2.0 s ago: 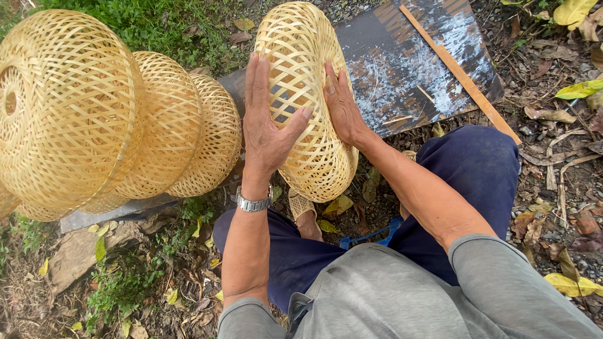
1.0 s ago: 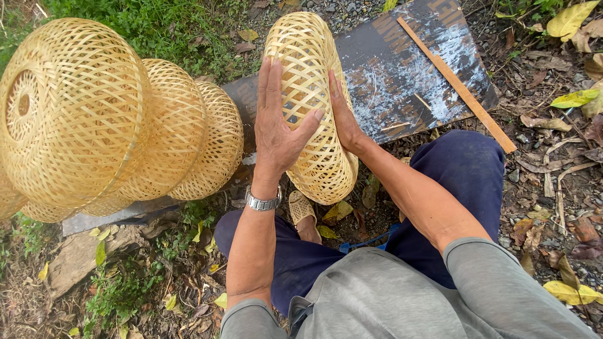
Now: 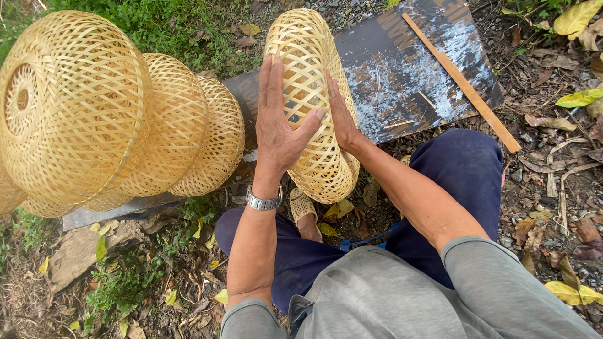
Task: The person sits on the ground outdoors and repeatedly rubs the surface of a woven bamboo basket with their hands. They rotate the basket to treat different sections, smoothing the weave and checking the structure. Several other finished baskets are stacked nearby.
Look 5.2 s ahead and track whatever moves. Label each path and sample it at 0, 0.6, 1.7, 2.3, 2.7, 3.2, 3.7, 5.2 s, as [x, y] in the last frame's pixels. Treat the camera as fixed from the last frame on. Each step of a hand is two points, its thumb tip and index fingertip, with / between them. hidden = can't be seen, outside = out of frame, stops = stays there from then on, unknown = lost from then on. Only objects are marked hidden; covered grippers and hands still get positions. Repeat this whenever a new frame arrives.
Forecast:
flattened round woven bamboo basket: [311, 105] [312, 107] [308, 100] [305, 101] [303, 102] [303, 103] [305, 104] [299, 112]
left hand: [318, 112]/[278, 59] [321, 112]/[279, 61] [307, 96]/[269, 54] [309, 98]/[268, 55] [304, 102]/[264, 59] [306, 103]/[265, 60] [307, 103]/[268, 57] [216, 104]/[222, 93]
right hand: [329, 95]/[328, 71] [324, 96]/[325, 70] [326, 78]/[330, 54] [332, 79]/[324, 59] [321, 83]/[316, 62] [323, 86]/[318, 64] [330, 85]/[323, 62] [392, 69]/[382, 76]

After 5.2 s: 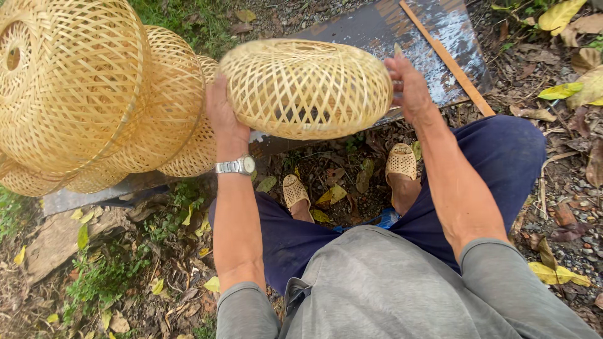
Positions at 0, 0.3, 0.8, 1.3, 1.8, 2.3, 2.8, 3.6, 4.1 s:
flattened round woven bamboo basket: [304, 89] [328, 78] [325, 79] [321, 76] [304, 70] [308, 69] [285, 65] [276, 69] [281, 76]
left hand: [220, 74]/[225, 64] [236, 90]/[256, 80] [238, 87]/[241, 75] [238, 88]/[229, 79] [256, 50]/[231, 16] [263, 23]/outside [242, 81]/[234, 58] [245, 93]/[236, 70] [221, 90]/[264, 74]
right hand: [400, 52]/[386, 61] [423, 18]/[411, 21] [424, 38]/[409, 46] [419, 48]/[403, 48] [385, 95]/[356, 91] [364, 112]/[343, 104] [347, 118]/[342, 113] [352, 74]/[349, 69] [325, 69]/[312, 74]

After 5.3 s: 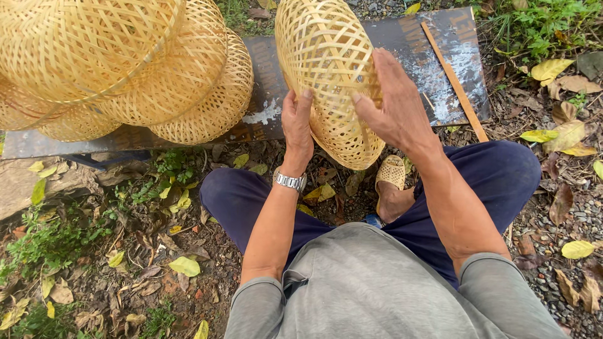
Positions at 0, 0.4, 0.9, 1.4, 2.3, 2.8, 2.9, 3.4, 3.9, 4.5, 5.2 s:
flattened round woven bamboo basket: [330, 81] [333, 86] [330, 82] [328, 82] [322, 89] [324, 92] [323, 89] [321, 88] [322, 91] [337, 98] [346, 103]
left hand: [307, 93]/[304, 83] [323, 110]/[309, 93] [327, 119]/[305, 95] [328, 121]/[303, 98] [316, 128]/[299, 105] [317, 130]/[306, 115] [320, 130]/[307, 114] [317, 127]/[302, 112] [286, 106]/[296, 93] [304, 84]/[285, 77] [327, 105]/[310, 82]
right hand: [359, 97]/[379, 51] [365, 126]/[388, 77] [359, 134]/[382, 89] [363, 131]/[381, 89] [357, 130]/[373, 85] [357, 129]/[381, 81] [358, 130]/[381, 84] [357, 128]/[377, 85] [356, 121]/[371, 74] [362, 115]/[378, 65] [347, 96]/[383, 45]

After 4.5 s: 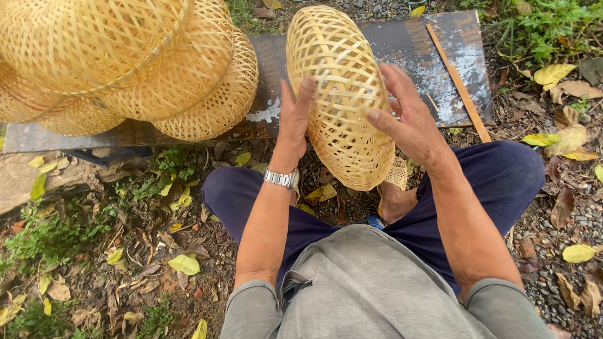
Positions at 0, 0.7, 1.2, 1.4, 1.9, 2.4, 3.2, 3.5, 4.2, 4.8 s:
flattened round woven bamboo basket: [340, 98] [348, 103] [339, 93] [334, 91] [332, 76] [343, 87] [346, 88] [340, 91] [344, 85] [340, 77]
left hand: [306, 84]/[286, 77] [331, 105]/[312, 82] [291, 68]/[306, 64] [276, 58]/[302, 57] [286, 79]/[305, 69] [303, 87]/[317, 77] [315, 100]/[314, 82] [292, 102]/[313, 94] [276, 65]/[317, 65] [291, 82]/[313, 102]
right hand: [366, 114]/[381, 65] [350, 95]/[386, 45] [389, 92]/[389, 74] [386, 90]/[369, 73] [382, 84]/[370, 66] [371, 102]/[391, 62] [357, 130]/[386, 77] [379, 98]/[401, 64] [409, 57]/[384, 54] [409, 64]/[384, 63]

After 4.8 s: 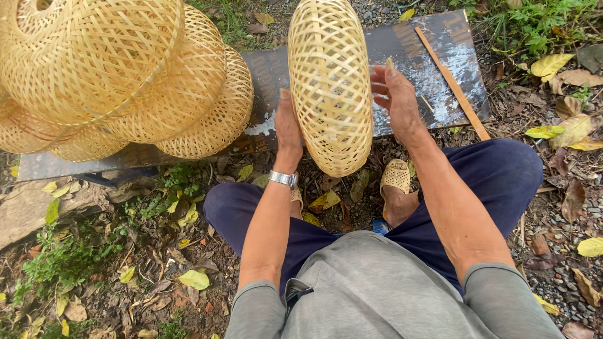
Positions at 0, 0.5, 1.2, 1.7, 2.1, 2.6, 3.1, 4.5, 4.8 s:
flattened round woven bamboo basket: [330, 85] [338, 93] [333, 100] [331, 106] [328, 113] [324, 114] [318, 109] [334, 108] [337, 101]
left hand: [283, 92]/[307, 110] [296, 95]/[311, 95] [299, 104]/[290, 89] [300, 107]/[295, 89] [295, 112]/[295, 91] [285, 113]/[292, 90] [278, 111]/[284, 88] [344, 120]/[303, 72] [346, 116]/[306, 66]
right hand: [393, 68]/[372, 69] [395, 59]/[393, 49] [362, 80]/[363, 39] [358, 90]/[357, 44] [356, 89]/[346, 44] [357, 86]/[349, 42] [327, 127]/[334, 69] [351, 47]/[338, 24] [356, 65]/[356, 33]

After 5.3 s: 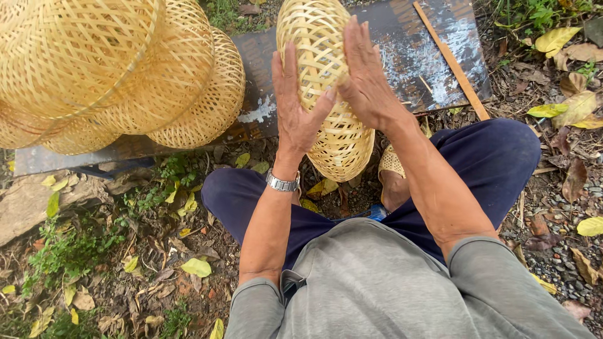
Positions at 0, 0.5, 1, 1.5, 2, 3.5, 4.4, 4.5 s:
flattened round woven bamboo basket: [326, 87] [322, 85] [320, 84] [325, 67] [317, 66] [319, 71] stops
left hand: [332, 94]/[286, 45] [325, 91]/[284, 43] [321, 84]/[278, 36] [312, 60]/[277, 10] [324, 64]/[284, 21] [311, 74]/[277, 33] [302, 86]/[277, 29] [302, 86]/[277, 30]
right hand: [347, 85]/[353, 27] [357, 71]/[348, 19] [348, 64]/[347, 16] [372, 13]/outside [346, 59]/[340, 4] [337, 45]/[338, 2] stops

